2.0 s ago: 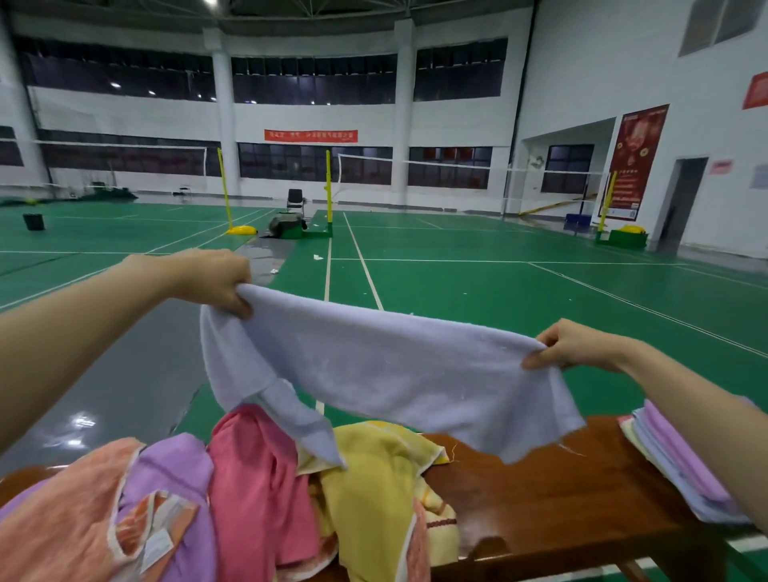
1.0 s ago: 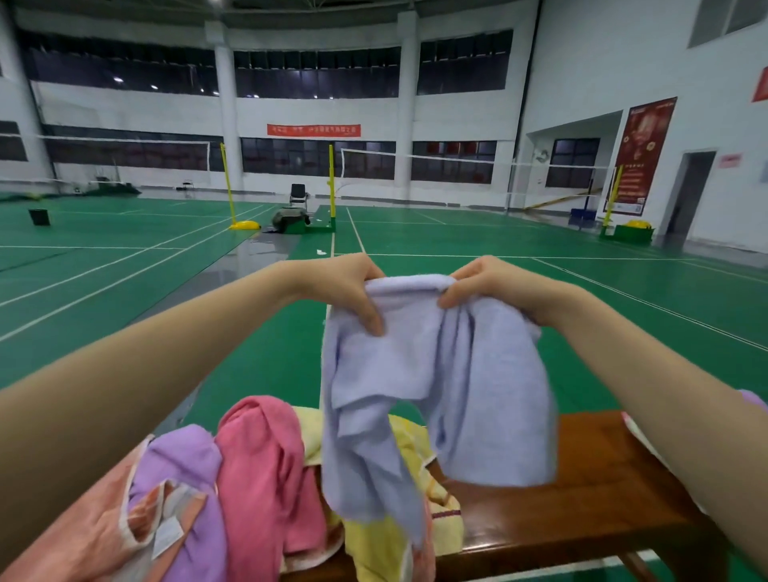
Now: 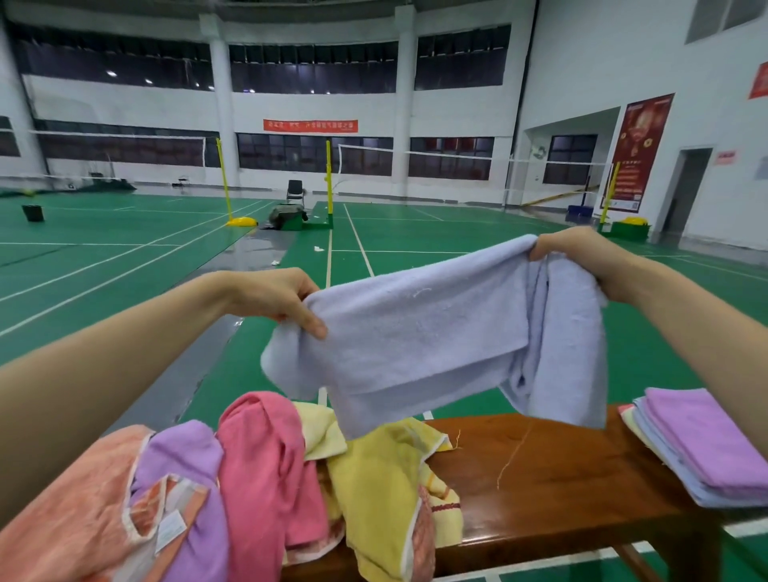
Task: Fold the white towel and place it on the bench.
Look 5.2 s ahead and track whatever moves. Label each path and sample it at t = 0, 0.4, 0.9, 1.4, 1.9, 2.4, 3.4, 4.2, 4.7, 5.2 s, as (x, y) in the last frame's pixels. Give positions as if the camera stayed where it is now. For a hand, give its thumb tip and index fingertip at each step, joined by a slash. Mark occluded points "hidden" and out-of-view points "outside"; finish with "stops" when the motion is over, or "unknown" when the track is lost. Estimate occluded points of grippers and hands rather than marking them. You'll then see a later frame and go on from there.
white towel with a lavender tint: (450, 330) (435, 339) (432, 353) (430, 353) (439, 352) (430, 406) (373, 394) (392, 416) (330, 360) (313, 346)
left hand: (326, 342)/(329, 332) (343, 281)/(334, 327) (320, 307)/(312, 317) (299, 310)/(289, 294) (303, 325)/(305, 313) (301, 264)/(299, 281) (408, 260)/(409, 272) (414, 323)/(387, 309) (289, 207)/(305, 211) (303, 201)/(309, 216)
right hand: (526, 259)/(523, 265) (521, 278)/(522, 284) (528, 313)/(529, 322) (530, 320)/(519, 325) (537, 321)/(524, 327) (542, 336)/(544, 340) (401, 298)/(379, 283) (373, 284)/(397, 306) (420, 448)/(408, 447) (333, 457)/(347, 443)

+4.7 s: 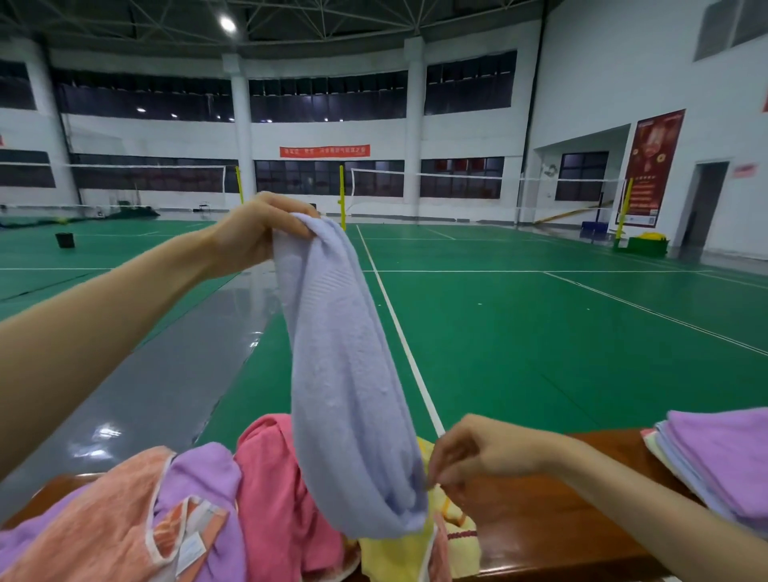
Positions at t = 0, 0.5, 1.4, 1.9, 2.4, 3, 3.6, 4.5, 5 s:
white towel with a lavender tint: (346, 384) (330, 371) (358, 410) (349, 441) (368, 380) (424, 394) (430, 422) (499, 433) (565, 438)
left hand: (308, 241)/(322, 245) (321, 235)/(326, 249) (248, 302)/(226, 320) (236, 302)/(252, 315) (210, 317)/(237, 332) (293, 305)/(292, 323) (335, 344)/(338, 336) (468, 400)/(460, 385) (505, 388)/(462, 379)
right hand: (434, 472)/(423, 471) (349, 480)/(362, 466) (473, 413)/(490, 408) (422, 463)/(462, 449) (489, 345)/(503, 359) (548, 359)/(566, 370) (512, 350)/(519, 356) (482, 346)/(477, 342) (594, 352)/(580, 344)

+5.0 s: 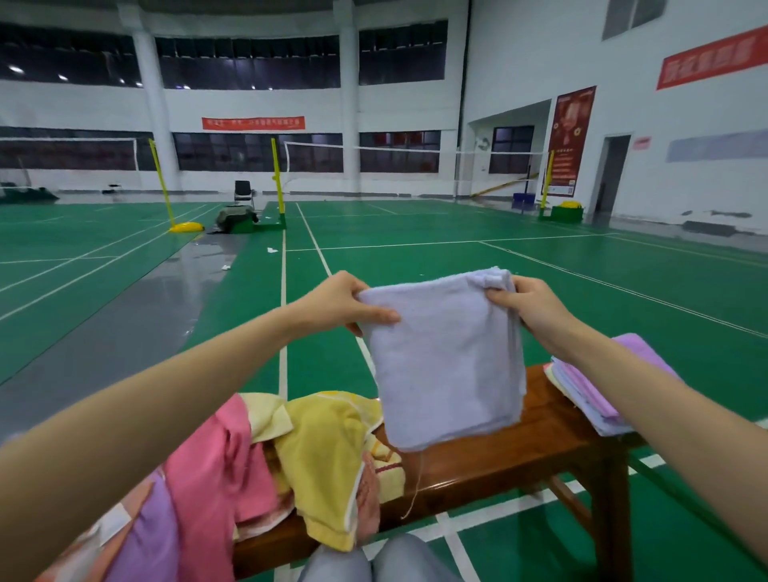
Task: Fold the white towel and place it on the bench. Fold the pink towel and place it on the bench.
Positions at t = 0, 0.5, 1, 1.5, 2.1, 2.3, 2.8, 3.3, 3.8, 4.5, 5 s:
white towel with a lavender tint: (446, 358) (638, 335) (732, 326) (620, 335) (511, 363) stops
pink towel: (214, 480) (214, 480) (214, 480) (214, 480) (214, 480) (214, 480) (214, 480) (221, 499) (244, 482) (313, 440) (311, 430)
left hand: (405, 327)/(373, 325) (526, 296)/(524, 281) (625, 338)/(622, 332) (597, 357)/(603, 344) (541, 367)/(538, 356) (410, 370)/(412, 371) (263, 469)/(252, 446) (238, 444)/(248, 432) (255, 332)/(275, 325) (324, 333)/(325, 336) (310, 300)/(317, 300)
right hand: (482, 291)/(472, 285) (626, 269)/(614, 262) (733, 319)/(727, 329) (636, 342)/(635, 333) (565, 354)/(563, 339) (442, 375)/(439, 367) (278, 473)/(296, 453) (287, 461)/(298, 421) (262, 372)/(260, 374) (326, 290)/(341, 300) (309, 320)/(329, 290)

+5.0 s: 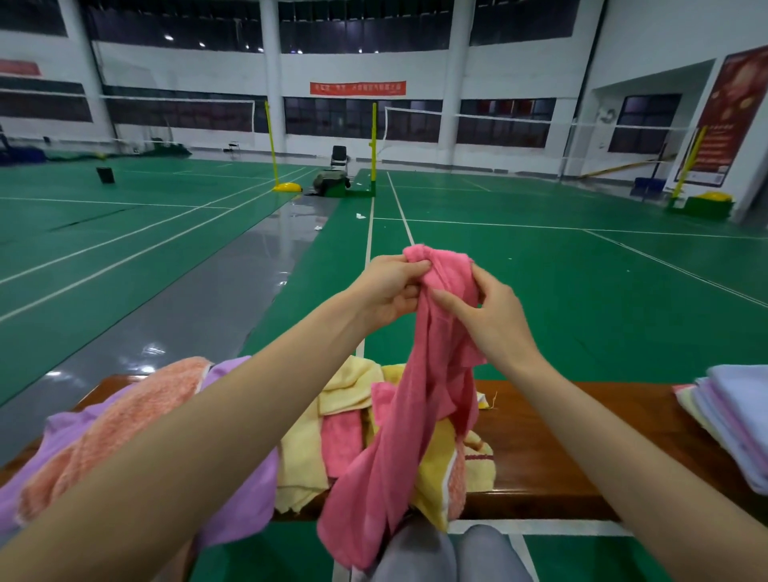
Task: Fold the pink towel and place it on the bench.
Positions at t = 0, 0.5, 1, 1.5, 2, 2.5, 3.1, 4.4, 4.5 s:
pink towel: (414, 402) (421, 396) (441, 392) (449, 392) (439, 381) (422, 321) (441, 341) (438, 254) (437, 261)
left hand: (431, 265)/(440, 267) (417, 253)/(421, 269) (444, 357)/(436, 343) (430, 386)/(393, 406) (430, 287)/(450, 268) (438, 152)/(468, 114) (442, 167)/(470, 153) (300, 135)/(298, 129) (302, 157)/(309, 145)
right hand: (430, 287)/(451, 258) (487, 273)/(490, 274) (502, 227)/(509, 228) (515, 224)/(520, 226) (510, 249)/(515, 245) (486, 290)/(477, 302) (468, 292)/(484, 316) (591, 124)/(588, 134) (602, 122)/(594, 131)

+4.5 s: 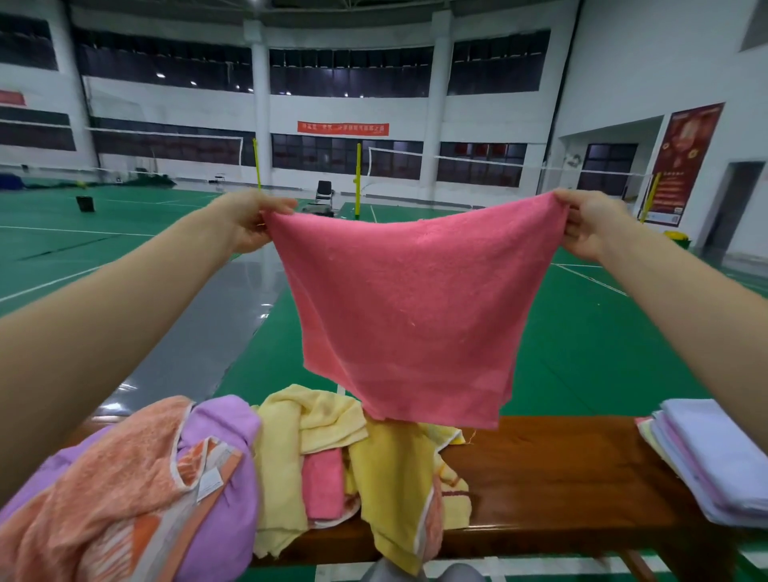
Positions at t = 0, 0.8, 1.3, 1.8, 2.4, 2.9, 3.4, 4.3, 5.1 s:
pink towel: (410, 312) (436, 322) (424, 323) (433, 338) (414, 347) (423, 312) (432, 337) (439, 360) (490, 334)
left hand: (292, 216)/(299, 208) (307, 163)/(312, 161) (297, 225)/(296, 223) (316, 300)/(311, 297) (297, 226)/(291, 203) (296, 172)/(296, 174) (306, 188)/(299, 181) (451, 203)/(454, 183) (442, 241)/(446, 234)
right hand: (548, 195)/(542, 201) (564, 200)/(560, 183) (575, 193)/(577, 184) (561, 203)/(563, 184) (550, 255)/(551, 241) (579, 204)/(583, 201) (559, 214)/(578, 208) (448, 173)/(452, 190) (570, 189)/(569, 182)

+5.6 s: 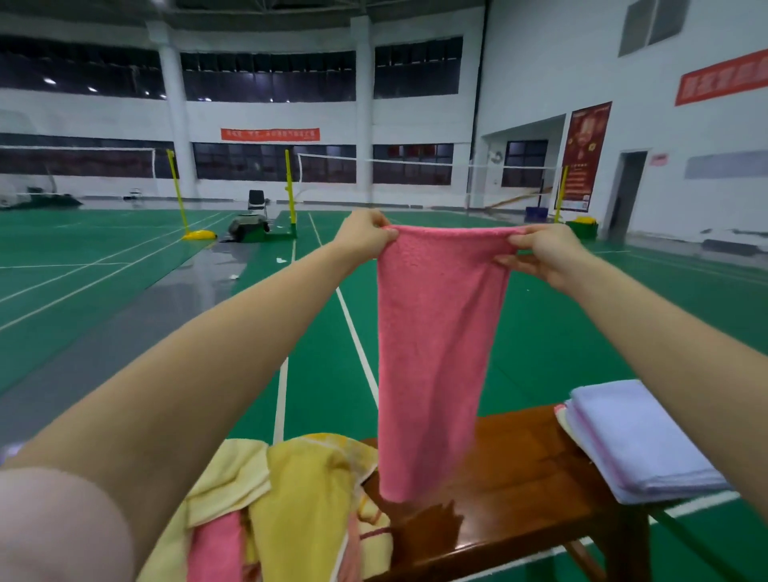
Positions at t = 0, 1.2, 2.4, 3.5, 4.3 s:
pink towel: (432, 354) (458, 542) (494, 485) (636, 439) (626, 416)
left hand: (393, 231)/(393, 235) (407, 497)/(407, 502) (471, 452)/(469, 439) (626, 411)/(581, 416) (607, 386)/(574, 404)
right hand: (509, 244)/(508, 238) (527, 507)/(522, 501) (519, 454)/(548, 441) (660, 411)/(711, 431) (642, 386)/(681, 406)

